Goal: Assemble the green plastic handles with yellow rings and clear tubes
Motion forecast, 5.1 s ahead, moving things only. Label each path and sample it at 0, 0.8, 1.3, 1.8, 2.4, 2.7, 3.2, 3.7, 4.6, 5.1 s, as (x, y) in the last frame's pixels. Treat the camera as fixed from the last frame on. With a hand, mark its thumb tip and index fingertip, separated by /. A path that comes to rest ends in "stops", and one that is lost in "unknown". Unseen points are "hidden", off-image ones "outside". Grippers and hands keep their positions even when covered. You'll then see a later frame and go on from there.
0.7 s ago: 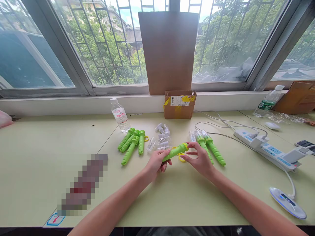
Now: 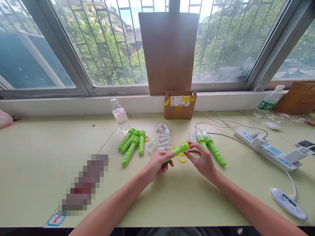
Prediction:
left hand: (174, 152)/(171, 160) (176, 156)/(172, 155) (177, 156)/(170, 158) (175, 152)/(169, 157) (175, 156)/(169, 157) (175, 155)/(167, 157) (174, 156)/(169, 152) (175, 157)/(168, 159) stops

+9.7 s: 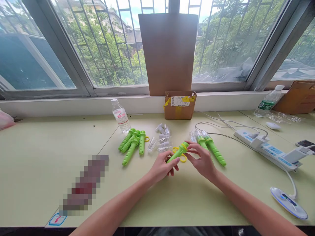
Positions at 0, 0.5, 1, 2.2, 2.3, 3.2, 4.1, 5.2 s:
left hand: (181, 158)/(178, 160) (183, 161)/(176, 159) (179, 156)/(179, 161) (181, 158)/(175, 160) (180, 157)/(175, 160) (179, 154)/(177, 160) (178, 152)/(178, 161) (180, 155)/(179, 159)

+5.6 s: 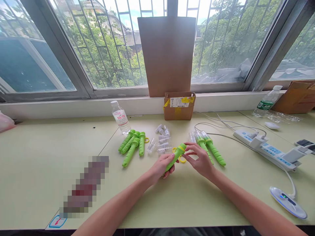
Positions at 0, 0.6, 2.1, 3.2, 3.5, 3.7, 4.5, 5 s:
green plastic handle: (175, 157) (172, 154) (172, 154) (172, 154) (172, 154) (171, 154) (164, 145) (164, 144)
yellow ring: (181, 149) (177, 144) (177, 144) (177, 145) (177, 144) (176, 144) (167, 137) (166, 137)
left hand: (175, 153)/(178, 163) (171, 149)/(175, 158) (172, 149)/(176, 158) (172, 150)/(176, 158) (172, 150)/(175, 158) (172, 149)/(176, 157) (172, 150)/(168, 152) (171, 150)/(168, 151)
right hand: (185, 155)/(184, 152) (190, 147)/(187, 148) (190, 149)/(189, 150) (188, 152)/(187, 155) (188, 152)/(188, 153) (190, 147)/(190, 154) (183, 155)/(180, 150) (173, 149)/(167, 147)

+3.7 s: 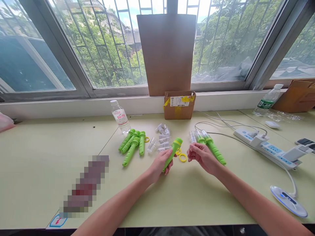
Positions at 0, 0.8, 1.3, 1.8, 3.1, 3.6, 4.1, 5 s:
green plastic handle: (171, 153) (164, 145) (164, 144) (162, 144) (169, 148) (171, 148) (171, 149) (173, 151)
yellow ring: (177, 144) (167, 137) (166, 136) (163, 136) (172, 141) (175, 142) (176, 143) (178, 145)
clear tapered nozzle tube: hidden hidden hidden hidden (179, 140) (180, 131) (178, 132) (181, 134)
left hand: (172, 149)/(176, 157) (172, 149)/(168, 152) (171, 149)/(168, 151) (169, 148)/(166, 149) (174, 154)/(171, 156) (173, 155)/(171, 156) (172, 155)/(169, 157) (172, 157)/(171, 158)
right hand: (190, 146)/(191, 153) (183, 154)/(180, 149) (173, 149)/(167, 146) (169, 143)/(168, 152) (179, 142)/(175, 137) (183, 135)/(180, 127) (182, 135)/(179, 133) (182, 137)/(184, 125)

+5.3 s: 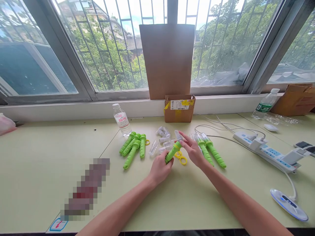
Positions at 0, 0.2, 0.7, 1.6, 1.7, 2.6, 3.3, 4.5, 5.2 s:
green plastic handle: (172, 153) (171, 152) (172, 152) (172, 152) (171, 153) (171, 153) (162, 150) (163, 151) (164, 152)
yellow ring: (176, 147) (176, 147) (176, 146) (176, 147) (176, 148) (177, 149) (163, 146) (165, 147) (166, 148)
clear tapered nozzle tube: (179, 136) (178, 136) (181, 137) (182, 141) (181, 142) (183, 145) (166, 138) (168, 140) (171, 141)
clear cover tube: hidden hidden hidden hidden hidden hidden hidden (173, 150) (181, 144)
left hand: (172, 159)/(171, 160) (172, 159)/(171, 160) (170, 158)/(170, 160) (174, 158)/(172, 159) (176, 157)/(172, 158) (173, 157)/(169, 157) (167, 150)/(164, 154) (168, 152)/(166, 153) (168, 152)/(166, 155)
right hand: (181, 141)/(178, 132) (180, 141)/(178, 133) (179, 141)/(180, 141) (185, 138)/(180, 139) (183, 139)/(179, 142) (181, 141)/(182, 147) (177, 148)/(178, 152) (171, 154)/(170, 143) (179, 148)/(188, 131)

